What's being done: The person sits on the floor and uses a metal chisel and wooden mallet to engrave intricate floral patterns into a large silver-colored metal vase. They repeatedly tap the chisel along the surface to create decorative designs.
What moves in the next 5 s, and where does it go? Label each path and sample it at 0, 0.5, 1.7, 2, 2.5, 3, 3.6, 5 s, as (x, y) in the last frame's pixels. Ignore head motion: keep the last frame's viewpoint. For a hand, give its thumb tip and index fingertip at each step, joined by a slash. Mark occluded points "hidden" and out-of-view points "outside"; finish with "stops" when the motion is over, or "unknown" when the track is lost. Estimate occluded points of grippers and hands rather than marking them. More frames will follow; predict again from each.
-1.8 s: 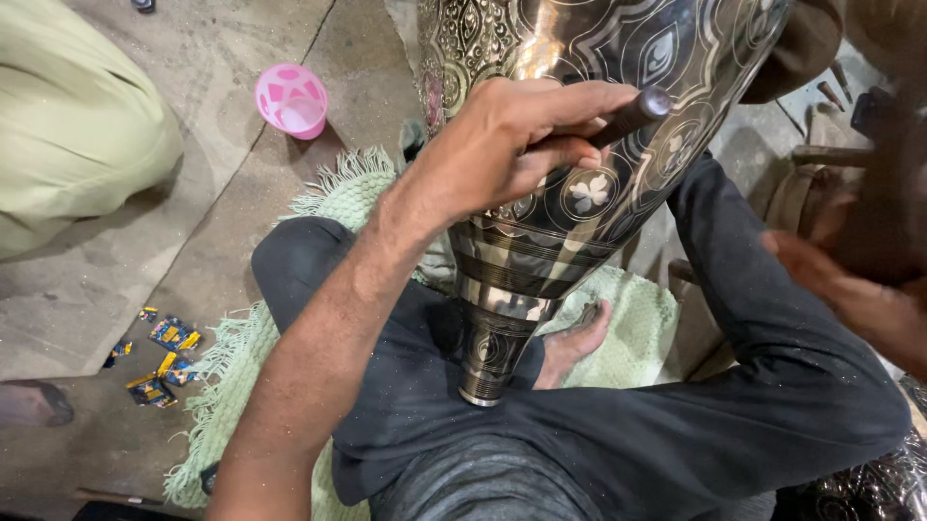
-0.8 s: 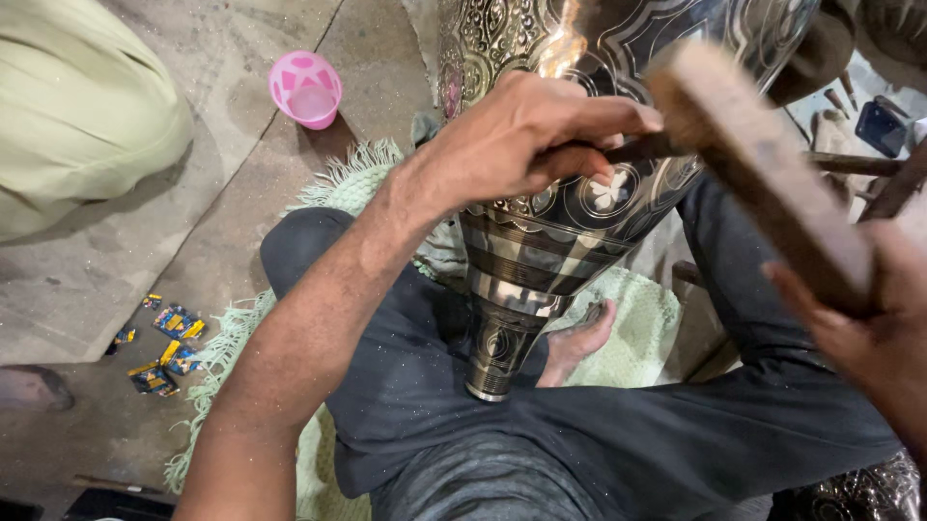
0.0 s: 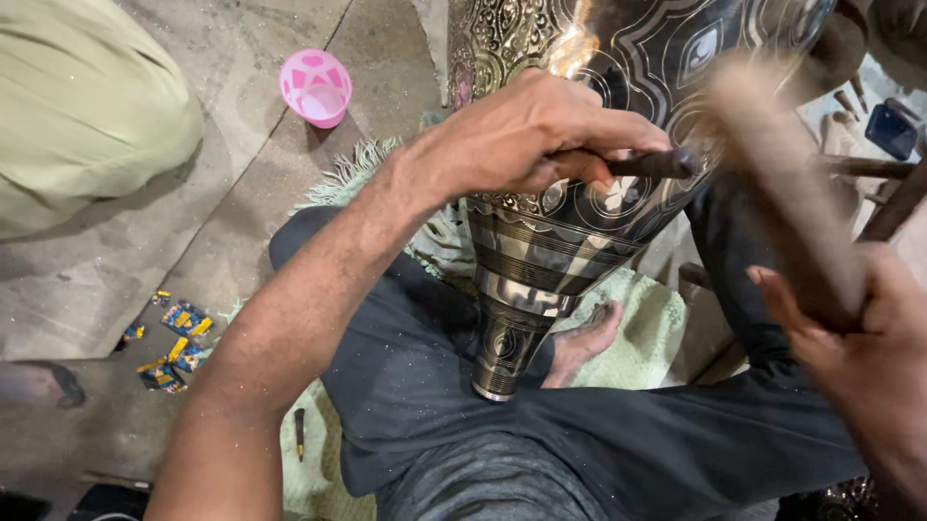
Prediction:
dark metal chisel: (647, 165) (640, 169) (643, 74) (647, 87) (651, 93) (635, 111) (641, 118) (638, 157)
flat wooden mallet stick: (789, 195) (792, 231) (796, 151) (793, 125) (800, 83) (784, 120) (793, 111) (908, 206)
left hand: (609, 175)/(667, 140) (552, 168)/(655, 142) (621, 131)/(631, 46) (614, 144)/(638, 57) (624, 144)/(648, 60) (619, 146)/(641, 69) (620, 160)/(654, 84) (602, 170)/(652, 130)
right hand: (758, 282)/(800, 285) (761, 294)/(813, 267) (791, 252)/(816, 223) (821, 244)/(850, 218) (818, 215)/(846, 190) (814, 201)/(843, 175) (810, 219)/(839, 197) (769, 266)/(804, 261)

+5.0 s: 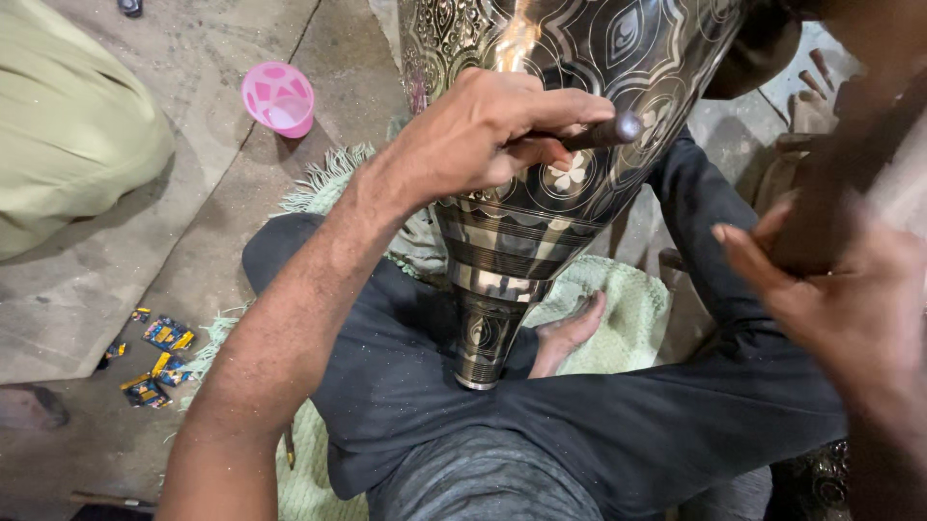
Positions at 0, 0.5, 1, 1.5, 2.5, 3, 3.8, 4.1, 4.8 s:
dark metal chisel: (594, 136) (601, 140) (594, 149) (589, 166) (547, 132) (511, 34) (501, 47) hidden hidden
flat wooden mallet stick: (855, 159) (761, 148) (715, 188) (841, 199) (695, 186) (761, 168) outside (555, 11) (565, 8)
left hand: (563, 153)/(603, 108) (556, 152)/(610, 115) (555, 164)/(608, 128) (545, 174)/(603, 138) (534, 142)/(584, 130) (547, 55)/outside (540, 41)/(503, 22) (538, 58)/(489, 24) (540, 66)/(494, 29)
right hand: (732, 231)/(766, 223) (739, 240)/(777, 226) (727, 254)/(769, 250) (710, 250)/(733, 252) (706, 262)/(749, 236) (801, 268)/(836, 235) outside outside outside

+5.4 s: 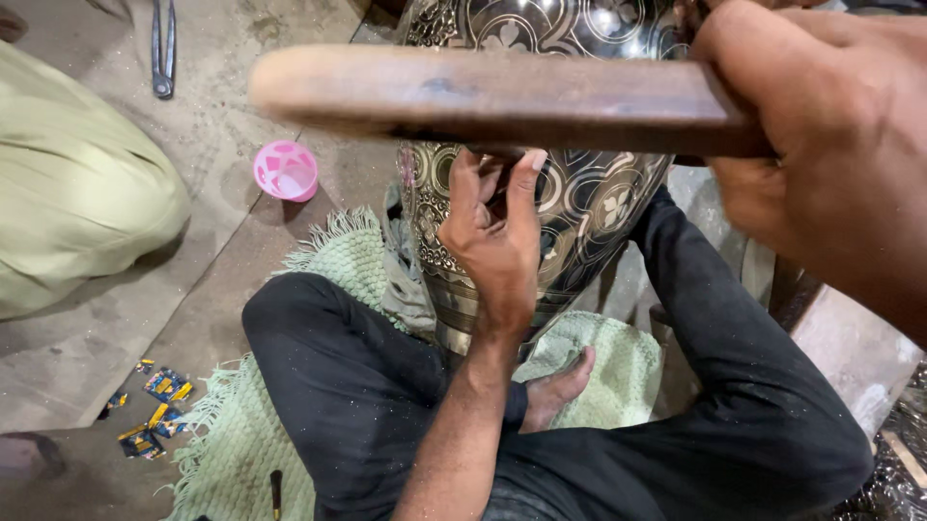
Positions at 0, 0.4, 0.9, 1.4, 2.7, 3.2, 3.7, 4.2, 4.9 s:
dark metal chisel: (507, 153) (512, 153) (524, 156) (535, 159) (577, 159) (584, 162) (593, 170) (599, 185) (611, 198)
flat wooden mallet stick: (514, 98) (549, 99) (581, 116) (634, 130) (710, 154) (819, 173) (707, 184) (762, 213) (714, 228)
left hand: (528, 166)/(509, 143) (532, 166)/(518, 145) (539, 161)/(523, 136) (537, 164)/(527, 141) (573, 177)/(578, 146) (569, 181)/(584, 140) (577, 196)/(598, 156) (580, 210)/(611, 169) (578, 209)/(632, 168)
right hand: (738, 123)/(731, 94) (750, 123)/(743, 87) (790, 152)/(782, 112) (802, 159)/(812, 136) (819, 229)/(842, 207) (773, 240)/(809, 226) (731, 286)/(765, 273) (732, 283)/(754, 249) (719, 336)/(731, 307)

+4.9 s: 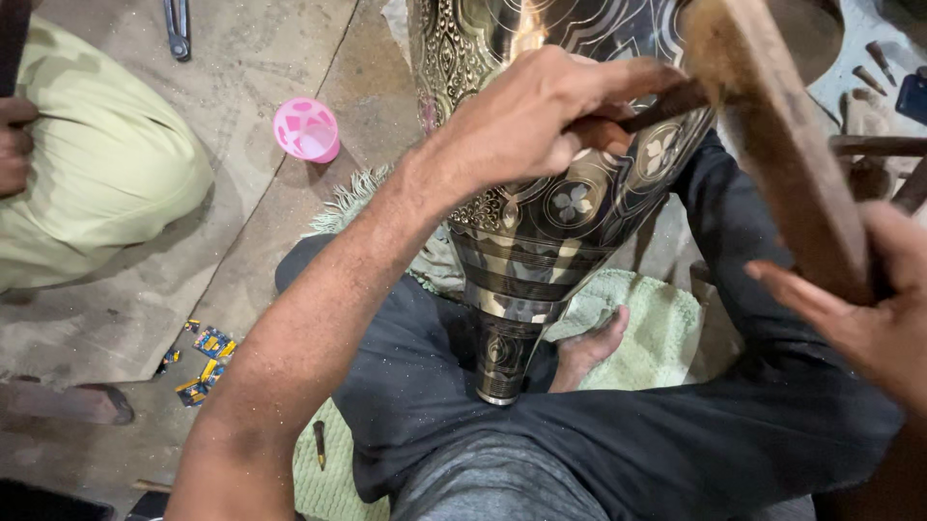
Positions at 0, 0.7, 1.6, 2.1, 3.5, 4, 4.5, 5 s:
dark metal chisel: (659, 110) (667, 137) (663, 193) (657, 211) outside outside (503, 7) (510, 15)
flat wooden mallet stick: (782, 145) (853, 250) (799, 230) (724, 269) (912, 402) outside outside outside
left hand: (619, 128)/(686, 68) (619, 156)/(687, 120) (604, 176)/(681, 183) (627, 184)/(655, 199) outside (527, 16)/outside (541, 9)/outside (545, 28)/outside
right hand: (780, 270)/(797, 238) (738, 273)/(775, 270) (699, 290)/(727, 303) (671, 305)/(697, 317) (715, 314)/(744, 306) (793, 95)/(811, 75) outside outside

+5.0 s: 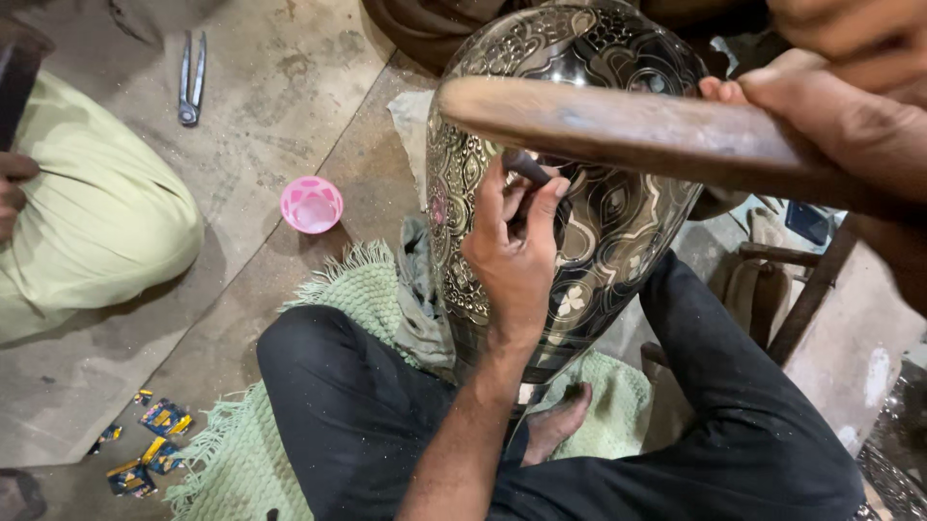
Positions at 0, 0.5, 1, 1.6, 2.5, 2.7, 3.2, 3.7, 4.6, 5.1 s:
dark metal chisel: (530, 171) (547, 176) (557, 179) (562, 173) (573, 185) (577, 184) (576, 169) (546, 184) (528, 191) (534, 200)
flat wooden mallet stick: (659, 133) (637, 150) (662, 158) (638, 130) (691, 167) (703, 163) (789, 140) (714, 151) (618, 116) (594, 167)
left hand: (557, 183)/(516, 145) (566, 187)/(547, 158) (568, 189)/(545, 145) (572, 197)/(548, 155) (581, 203)/(572, 164) (586, 202)/(570, 163) (582, 201)/(575, 160) (567, 203)/(535, 162) (550, 204)/(526, 172) (552, 209)/(521, 185)
right hand: (743, 77)/(707, 96) (780, 168)/(726, 100) (760, 174)/(738, 95) (804, 172)/(749, 107) (814, 202)/(809, 150) (822, 210)/(822, 167) (818, 220)/(822, 191) (769, 246)/(787, 185) (757, 189)/(757, 143) (753, 194)/(734, 148)

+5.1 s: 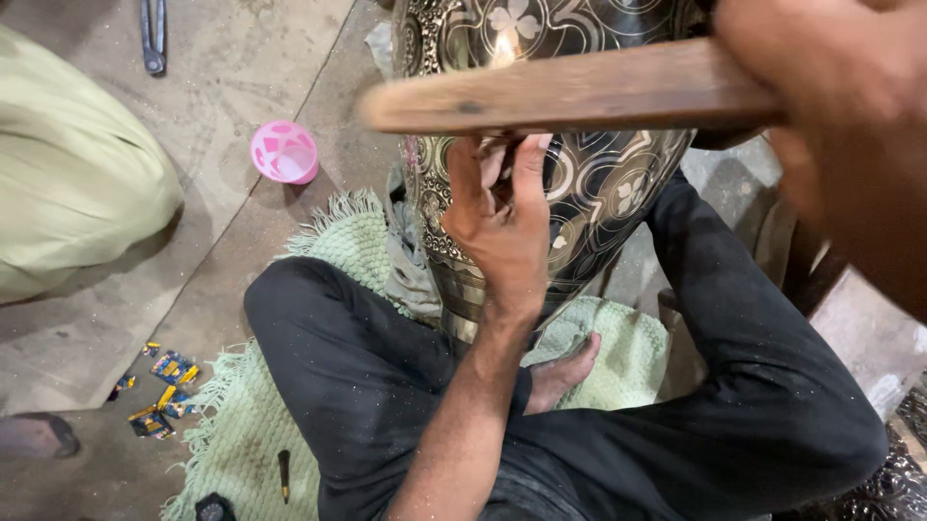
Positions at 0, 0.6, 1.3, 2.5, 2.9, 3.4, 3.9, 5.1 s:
dark metal chisel: (507, 137) hidden hidden (541, 151) (548, 136) (564, 146) (580, 128) (621, 152)
flat wooden mallet stick: (572, 91) (511, 136) (577, 122) (572, 106) (605, 79) (676, 120) (774, 99) (743, 163)
left hand: (528, 147)/(492, 121) (530, 148)/(504, 125) (538, 157)/(501, 125) (556, 152)/(544, 134) (561, 152)/(558, 130) (566, 158)/(565, 129) (588, 160)/(578, 106) (586, 175)/(630, 133)
right hand: (762, 108)/(738, 50) (729, 111)/(725, 103) (729, 86)/(724, 77) (810, 146)/(791, 99) (803, 145)/(812, 105) (840, 159)/(849, 124) (838, 179)/(863, 128) (806, 235)/(835, 223)

